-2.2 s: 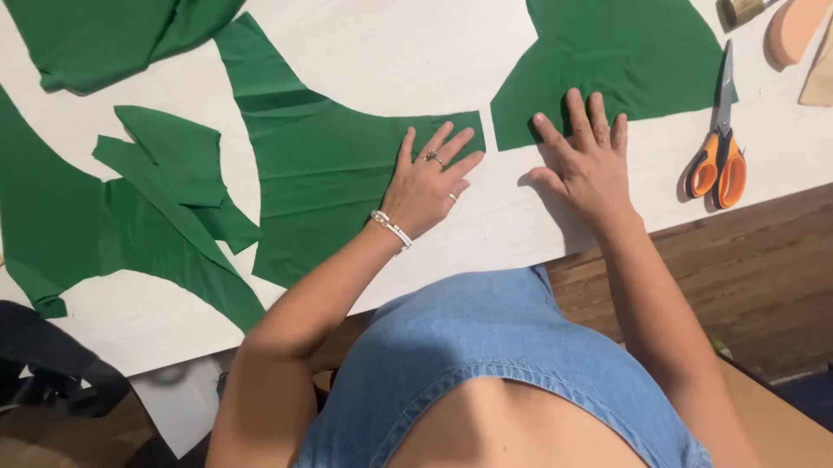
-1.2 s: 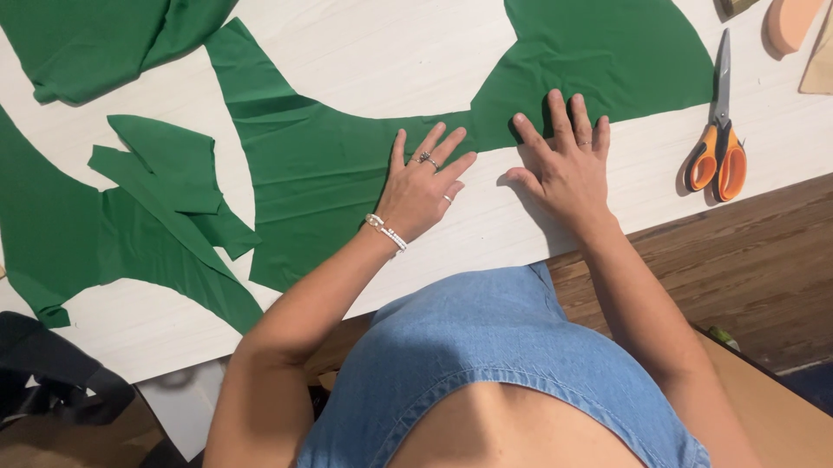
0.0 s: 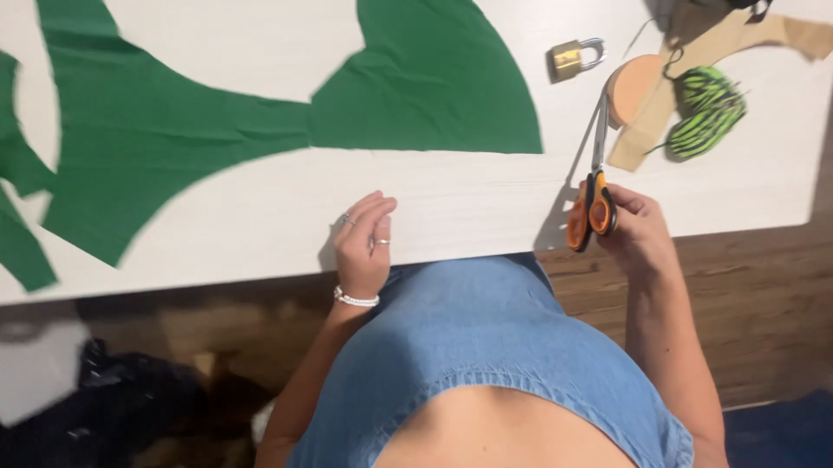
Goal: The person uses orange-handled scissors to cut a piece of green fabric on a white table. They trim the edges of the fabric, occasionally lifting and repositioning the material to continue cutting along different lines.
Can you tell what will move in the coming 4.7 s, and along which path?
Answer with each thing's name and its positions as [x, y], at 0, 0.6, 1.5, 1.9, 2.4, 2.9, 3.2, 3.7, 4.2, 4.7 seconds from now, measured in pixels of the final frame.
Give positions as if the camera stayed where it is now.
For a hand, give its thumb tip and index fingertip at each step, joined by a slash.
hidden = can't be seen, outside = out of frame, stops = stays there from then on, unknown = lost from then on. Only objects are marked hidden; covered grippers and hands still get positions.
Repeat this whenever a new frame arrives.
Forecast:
orange-handled scissors: [595, 179] [677, 149] [645, 126] [638, 138] [629, 141] [627, 142] [622, 144] [641, 135] [628, 130] [622, 134]
fan-shaped green fabric piece: [432, 85] [432, 85] [432, 85] [450, 100] stops
left hand: [384, 214]/[394, 204] [485, 185]/[473, 154] [515, 177]/[510, 151] [529, 182]/[527, 161] [575, 194]/[563, 160] [575, 189]/[561, 159] [577, 188]/[562, 160] [566, 190]/[569, 177] [543, 177]/[531, 150] [539, 179]/[534, 150]
right hand: [588, 210]/[576, 190] [714, 163]/[672, 143] [688, 133]/[646, 122] [677, 139]/[641, 135] [668, 140]/[629, 137] [665, 140]/[623, 137] [659, 140]/[622, 139] [685, 141]/[642, 134] [670, 141]/[622, 124] [661, 142]/[622, 130]

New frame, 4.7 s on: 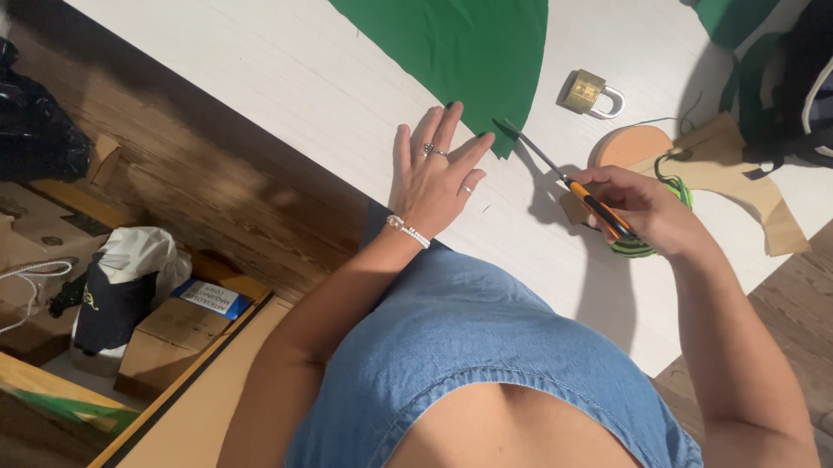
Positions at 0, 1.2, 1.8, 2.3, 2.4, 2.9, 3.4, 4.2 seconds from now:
orange-handled scissors: [570, 183] [564, 181] [563, 179] [563, 179] [563, 178] [563, 179] [550, 173] [538, 165]
right hand: [594, 217]/[575, 184] [584, 216]/[567, 183] [582, 214]/[563, 178] [581, 215]/[562, 177] [580, 214]/[562, 177] [586, 214]/[563, 179] [567, 208]/[549, 172] [563, 201]/[540, 164]

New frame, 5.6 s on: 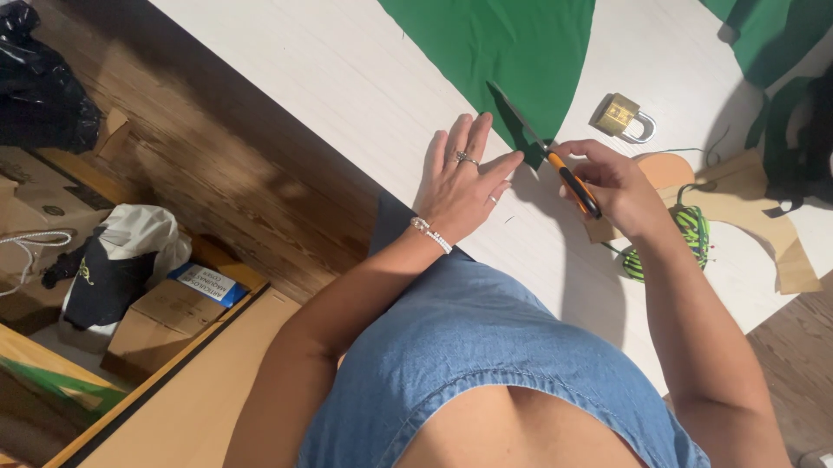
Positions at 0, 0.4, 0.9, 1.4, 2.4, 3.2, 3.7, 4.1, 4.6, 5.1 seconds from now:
orange-handled scissors: [548, 152] [544, 147] [540, 139] [525, 122] [506, 102] [495, 85] [496, 82] [489, 73] [478, 57] [481, 58]
fan-shaped green fabric piece: [505, 55] [502, 47] [500, 39] [499, 34] [500, 32] [496, 24] stops
left hand: [510, 181]/[523, 153] [509, 180]/[523, 152] [509, 181]/[517, 158] [508, 182]/[505, 170] [507, 181]/[511, 162] [507, 182]/[517, 160] stops
right hand: [565, 192]/[556, 154] [556, 186]/[549, 151] [554, 178]/[547, 142] [539, 161]/[530, 126] [519, 140]/[510, 104] [514, 125]/[499, 88] [513, 120]/[500, 84] [508, 112]/[493, 77] [495, 94]/[481, 60] [504, 97]/[484, 61]

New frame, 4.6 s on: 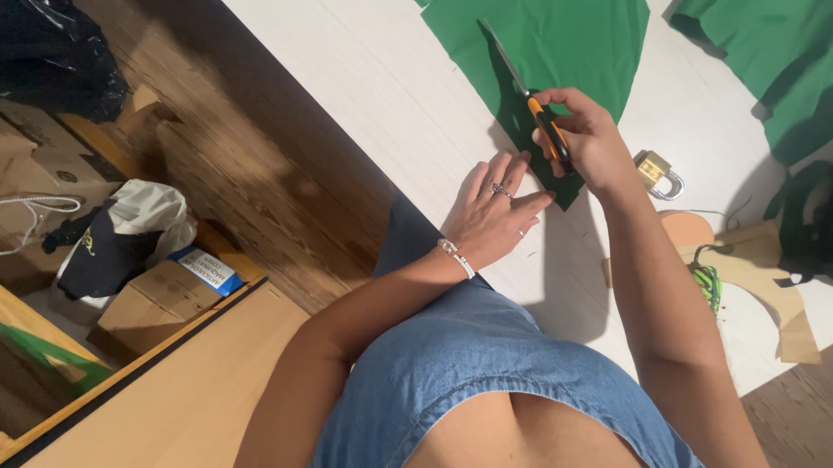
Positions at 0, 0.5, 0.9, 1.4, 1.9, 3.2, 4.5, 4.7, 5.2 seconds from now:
orange-handled scissors: [531, 100] [534, 102] [555, 94] [541, 97] [533, 97] [521, 67] [708, 66] [567, 187] [582, 216]
fan-shaped green fabric piece: [552, 72] [554, 72] [564, 59] [563, 66] [557, 64] [552, 60] [552, 60] [571, 90] [571, 90]
narrow green fabric strip: hidden hidden hidden hidden hidden hidden hidden [479, 89] [474, 129]
left hand: [537, 217]/[551, 195] [536, 216]/[553, 193] [577, 199]/[584, 175] [498, 120]/[504, 80] [495, 117]/[501, 79] [495, 120]/[498, 81] [496, 118]/[499, 77] [477, 81]/[475, 39] [453, 142]/[452, 121]
right hand: [543, 137]/[533, 103] [551, 141]/[537, 105] [584, 135]/[557, 100] [565, 136]/[547, 105] [552, 135]/[536, 103] [532, 104]/[524, 75] [653, 93]/[676, 62] [569, 217]/[576, 177] [565, 262]/[584, 215]

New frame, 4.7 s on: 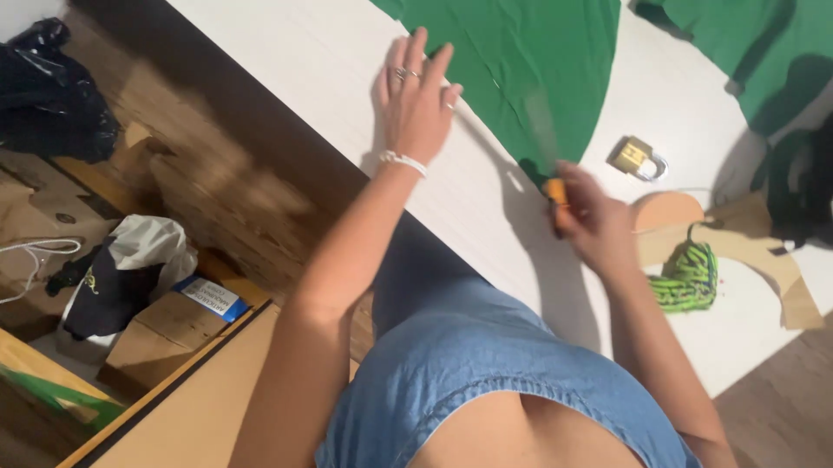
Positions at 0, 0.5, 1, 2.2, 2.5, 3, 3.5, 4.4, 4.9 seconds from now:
orange-handled scissors: [553, 179] [571, 207] [559, 226] [521, 212] [525, 215] stops
narrow green fabric strip: [458, 94] [457, 133] [455, 126] [457, 132] [458, 131] [458, 132] [459, 134] [463, 144] [463, 144]
left hand: [456, 86]/[450, 47] [439, 148]/[435, 127] [486, 174]/[484, 162] [499, 190]/[491, 187] [499, 190]/[491, 187] [498, 191]/[493, 189] [498, 191]/[493, 189] [503, 208]/[501, 206] [504, 207]/[504, 205]
right hand: [559, 208]/[561, 169] [559, 253]/[573, 205] [571, 259]/[563, 226] [529, 249]/[527, 216] [530, 253]/[529, 219] [534, 255]/[531, 220] stops

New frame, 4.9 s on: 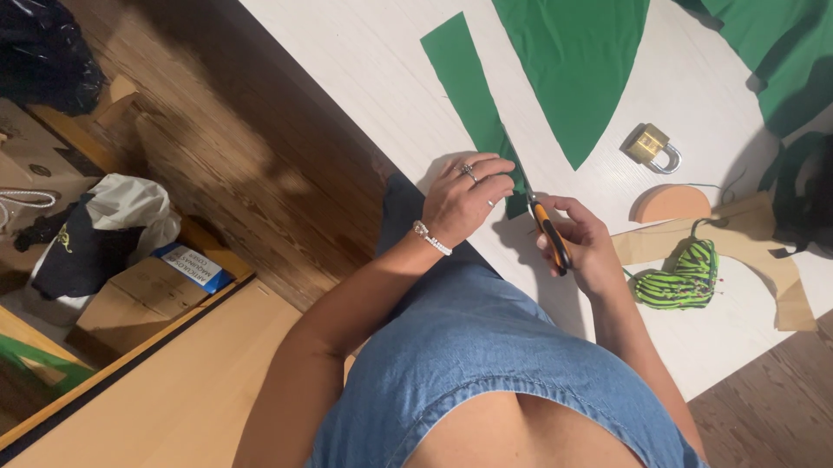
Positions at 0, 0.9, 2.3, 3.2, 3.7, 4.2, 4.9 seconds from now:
orange-handled scissors: [535, 202] [542, 213] [536, 215] [540, 215] [542, 227] [626, 268] [684, 287]
narrow green fabric strip: [478, 113] [483, 126] [490, 147] [492, 153] [492, 164] [581, 126] outside
left hand: [514, 184]/[514, 182] [512, 197]/[508, 194] [505, 221]/[504, 219] [511, 230]/[507, 229] [475, 105]/[464, 103] [596, 56]/outside outside
right hand: [536, 241]/[539, 207] [548, 250]/[548, 217] [539, 251]/[541, 218] [543, 254]/[547, 219] [546, 266]/[543, 228] [591, 306]/[613, 246] [634, 354]/[670, 241]

